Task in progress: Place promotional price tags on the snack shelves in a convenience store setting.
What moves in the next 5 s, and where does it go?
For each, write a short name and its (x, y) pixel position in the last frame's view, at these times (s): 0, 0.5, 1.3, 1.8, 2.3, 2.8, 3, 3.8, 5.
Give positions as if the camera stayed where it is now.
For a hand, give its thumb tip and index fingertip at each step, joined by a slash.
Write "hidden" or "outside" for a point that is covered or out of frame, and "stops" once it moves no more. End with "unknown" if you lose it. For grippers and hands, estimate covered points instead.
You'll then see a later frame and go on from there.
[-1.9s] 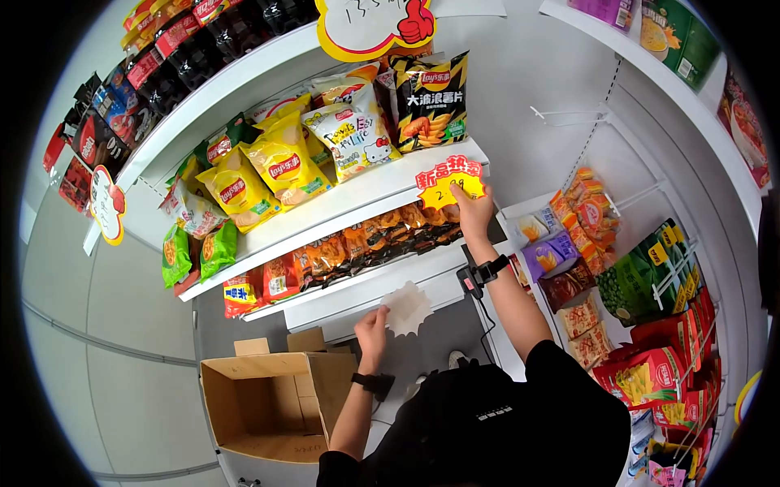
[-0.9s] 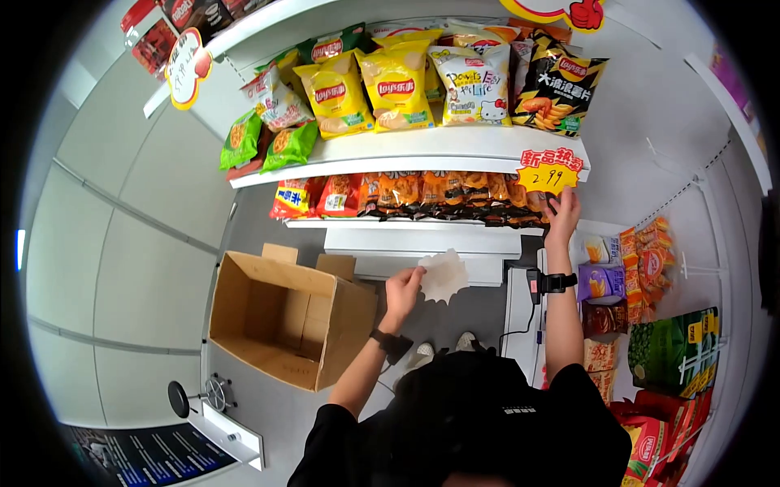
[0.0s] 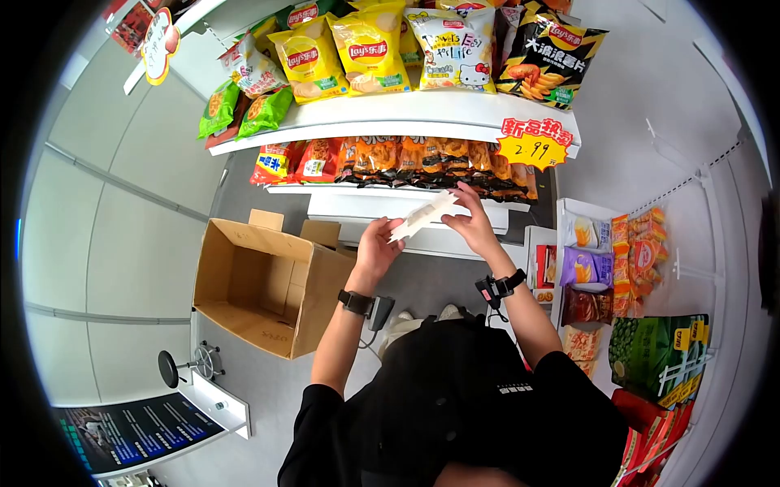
yellow starburst price tag marked 5.98: (424, 217) (418, 198) (356, 201) (328, 183) (312, 142) (312, 133) stops
left hand: (384, 219)/(400, 222) (388, 221)/(405, 225) (344, 212)/(349, 202) (314, 194)/(318, 189) (301, 158)/(308, 156) (302, 143)/(310, 145) (303, 142)/(310, 146) (344, 184)/(353, 199) (315, 364)/(326, 371)
right hand: (446, 220)/(451, 191) (443, 202)/(443, 203) (371, 200)/(367, 195) (337, 182)/(340, 176) (314, 136)/(323, 124) (312, 132)/(316, 114) (313, 131)/(319, 103) (369, 179)/(388, 165) (441, 418)/(443, 412)

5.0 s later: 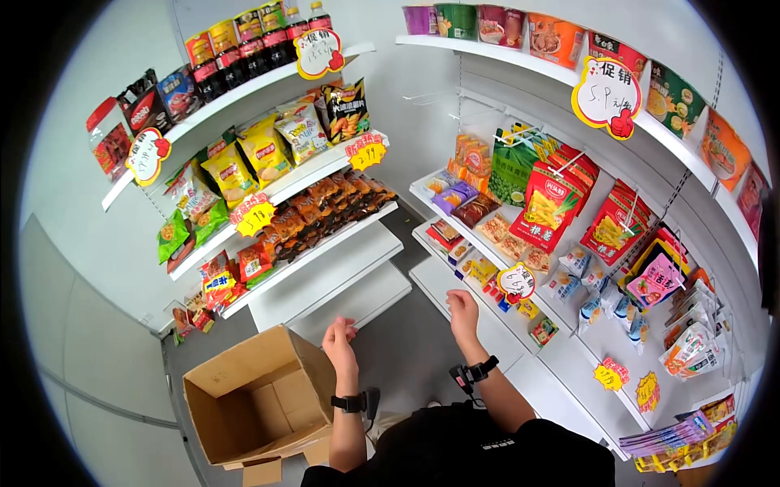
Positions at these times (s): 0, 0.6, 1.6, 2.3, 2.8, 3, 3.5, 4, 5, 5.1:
yellow starburst price tag marked 9.98: (647, 392) (647, 392) (647, 392) (647, 392) (647, 392) (647, 392) (650, 391) (653, 390) (666, 393) (666, 393)
left hand: (339, 319)/(351, 326) (320, 416)/(333, 420) (482, 468)/(485, 473) (598, 469)/(595, 470) (637, 440)/(632, 433) (644, 429)/(646, 409) (646, 415)/(656, 393) (653, 405)/(653, 393) (662, 403)/(663, 397) (662, 404)/(663, 399)
right hand: (451, 294)/(449, 294) (437, 369)/(433, 368) (575, 470)/(571, 468) (633, 485)/(632, 482) (647, 483)/(644, 480) (652, 470)/(649, 468) (664, 436)/(659, 435) (660, 413)/(656, 409) (662, 397)/(656, 395) (660, 399)/(653, 399)

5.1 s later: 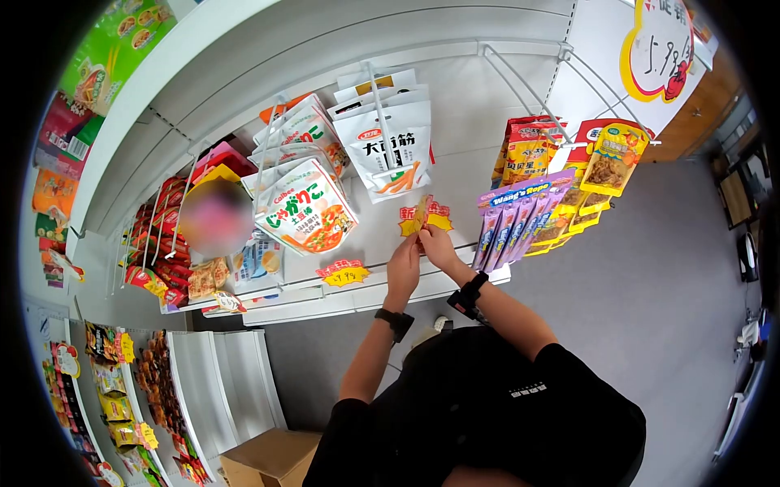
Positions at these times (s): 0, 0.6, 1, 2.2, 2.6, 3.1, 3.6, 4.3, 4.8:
yellow starburst price tag marked 9.95: (420, 215) (405, 228) (403, 239) (408, 298) (409, 311) (415, 354) (402, 407) (324, 438) (302, 452)
yellow starburst price tag marked 9.98: (424, 215) (432, 227) (441, 224) (432, 249) (432, 250) (428, 240) stops
left hand: (414, 245)/(416, 234) (401, 246)/(402, 250) (386, 255)/(386, 254) (380, 292)/(383, 297) (378, 313)/(382, 313) (389, 369)/(392, 362) (392, 406)/(392, 398) (332, 460)/(330, 449) (311, 466)/(312, 466)
right hand: (421, 229)/(417, 235) (438, 231)/(436, 238) (448, 233)/(450, 229) (443, 258)/(446, 253) (454, 258)/(450, 261) (447, 335)/(438, 331) (406, 403)/(402, 409) (325, 434)/(321, 430) (303, 445)/(298, 440)

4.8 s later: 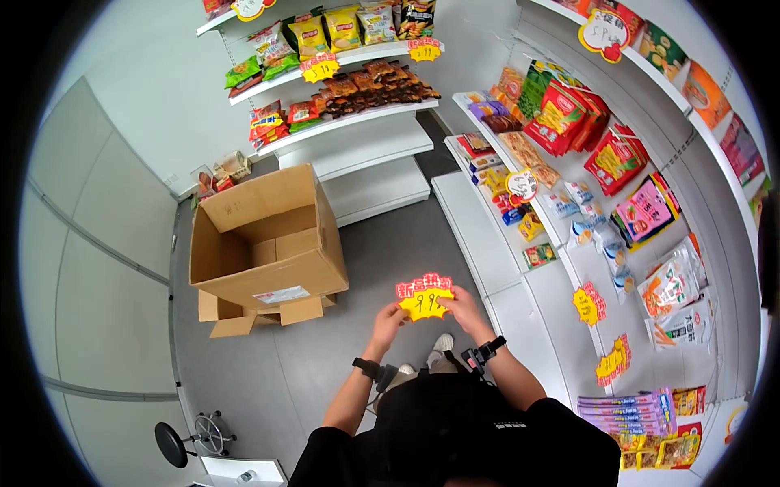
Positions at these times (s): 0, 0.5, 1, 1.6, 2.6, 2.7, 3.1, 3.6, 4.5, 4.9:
yellow starburst price tag marked 9.95: (425, 298) (426, 226) (417, 185) (400, 149) (409, 115) stops
left hand: (405, 311)/(407, 312) (409, 239)/(410, 237) (392, 202)/(391, 201) (381, 152)/(384, 153) (379, 127)/(378, 131) (379, 127)/(378, 131) (378, 129)/(377, 133) (381, 127)/(380, 132) (377, 137)/(377, 142) (369, 143)/(370, 146)
right hand: (440, 301)/(440, 291) (440, 225)/(438, 219) (429, 181)/(427, 179) (409, 148)/(409, 147) (416, 114)/(416, 114) (415, 110)/(416, 110) (412, 107)/(420, 109) (410, 107)/(415, 124) (407, 107)/(404, 119) (410, 113)/(405, 123)

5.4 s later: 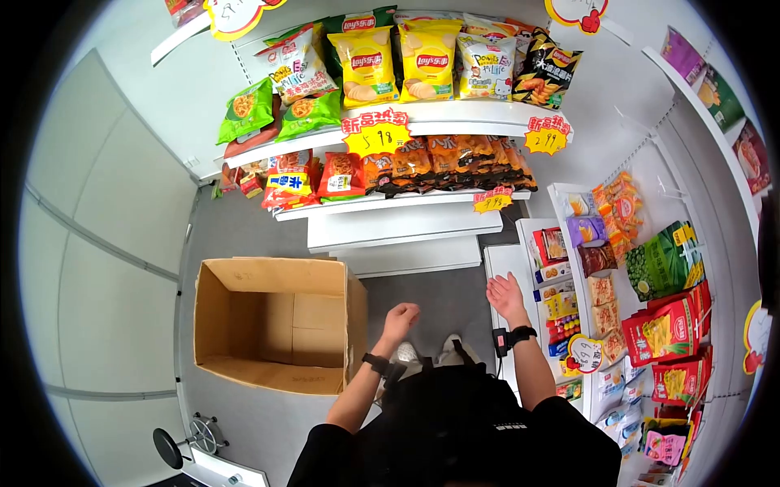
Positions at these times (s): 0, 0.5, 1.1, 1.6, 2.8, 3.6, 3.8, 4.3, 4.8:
left hand: (416, 307)/(419, 309) (430, 321)/(432, 324) (470, 396)/(471, 396) (494, 431)/(493, 429) outside outside outside outside outside
right hand: (510, 272)/(495, 276) (526, 307)/(512, 308) (560, 386)/(546, 383) (564, 437)/(554, 430) outside outside outside outside outside

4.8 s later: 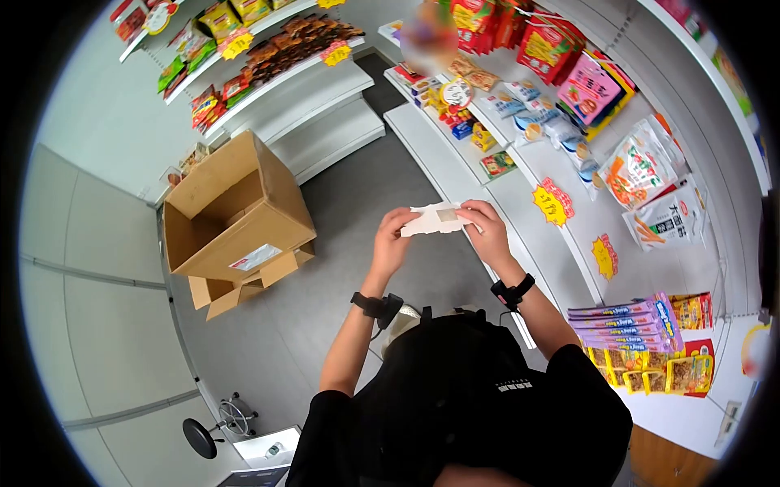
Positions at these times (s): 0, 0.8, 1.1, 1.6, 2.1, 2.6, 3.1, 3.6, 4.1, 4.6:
yellow starburst price tag marked 9.98: (434, 219) (344, 154) (323, 132) (296, 122) (260, 99) (250, 102) stops
left hand: (413, 231)/(418, 216) (333, 169)/(334, 166) (314, 148)/(316, 149) (289, 134)/(292, 132) (240, 122)/(241, 123) (225, 133)/(227, 134) (222, 132)/(225, 133) (221, 129)/(224, 130) (220, 133)/(224, 134) (213, 148)/(218, 148)
right hand: (468, 223)/(460, 212) (365, 146)/(362, 142) (340, 123)/(340, 119) (311, 114)/(312, 114) (271, 94)/(273, 93) (257, 101)/(261, 98) (252, 98)/(260, 94) (253, 98)/(267, 95) (257, 104)/(269, 108) (256, 110)/(263, 117)

